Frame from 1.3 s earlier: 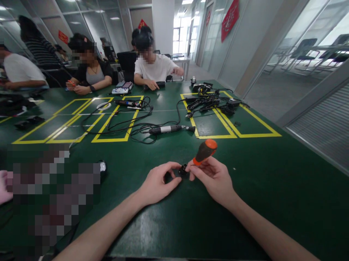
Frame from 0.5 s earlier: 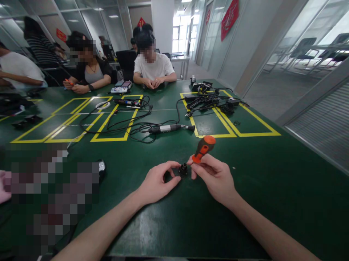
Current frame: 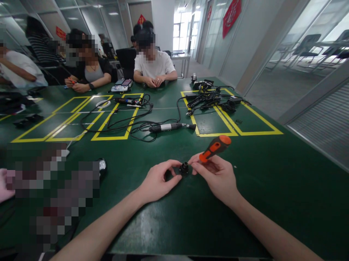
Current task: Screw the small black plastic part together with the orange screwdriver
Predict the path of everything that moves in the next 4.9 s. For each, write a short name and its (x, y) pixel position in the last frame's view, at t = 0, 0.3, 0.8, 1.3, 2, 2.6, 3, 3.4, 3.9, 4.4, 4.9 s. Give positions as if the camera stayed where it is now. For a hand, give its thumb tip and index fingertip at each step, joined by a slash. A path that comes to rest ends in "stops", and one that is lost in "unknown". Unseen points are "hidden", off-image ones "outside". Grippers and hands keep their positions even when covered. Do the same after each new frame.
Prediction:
right hand: (190, 163)/(193, 165) (189, 165)/(193, 165) (191, 165)/(193, 170) (191, 166)/(194, 169) (191, 166)/(194, 170) (191, 165)/(196, 168) (192, 163)/(197, 169) (193, 161)/(192, 162) (191, 164)/(192, 166) (193, 166)/(193, 172) (194, 166)/(194, 174)

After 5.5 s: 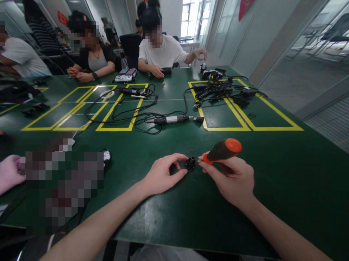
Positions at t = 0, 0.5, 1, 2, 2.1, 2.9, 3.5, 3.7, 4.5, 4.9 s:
orange and black screwdriver: (215, 154) (217, 155) (216, 150) (218, 147) (218, 146) (206, 154) (220, 139) (217, 145) (211, 147) (213, 144)
left hand: (186, 171)/(189, 162) (186, 171)/(189, 161) (186, 173)/(189, 159) (186, 169)/(191, 159) (186, 169)/(191, 159) (189, 169)/(188, 162) (200, 176)/(191, 165) (199, 177)/(188, 166) (198, 172)/(189, 166) (200, 173)/(188, 166)
right hand: (200, 161)/(199, 165) (200, 161)/(201, 164) (200, 159)/(202, 164) (201, 157)/(195, 158) (201, 157)/(195, 158) (198, 161)/(197, 167) (207, 152)/(200, 155) (203, 157)/(203, 159) (202, 159)/(199, 164) (203, 155)/(200, 160)

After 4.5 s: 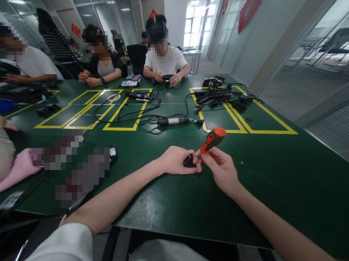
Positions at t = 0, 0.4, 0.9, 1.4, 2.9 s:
orange and black screwdriver: (209, 144) (210, 141) (208, 142) (210, 142) (196, 141)
left hand: (198, 170)/(190, 165) (200, 172)/(188, 165) (199, 169)/(194, 158) (209, 151)/(233, 126) (207, 140)/(198, 138)
right hand: (201, 154)/(198, 160) (201, 151)/(199, 157) (200, 150)/(197, 157) (200, 151)/(197, 163) (181, 167)/(187, 159)

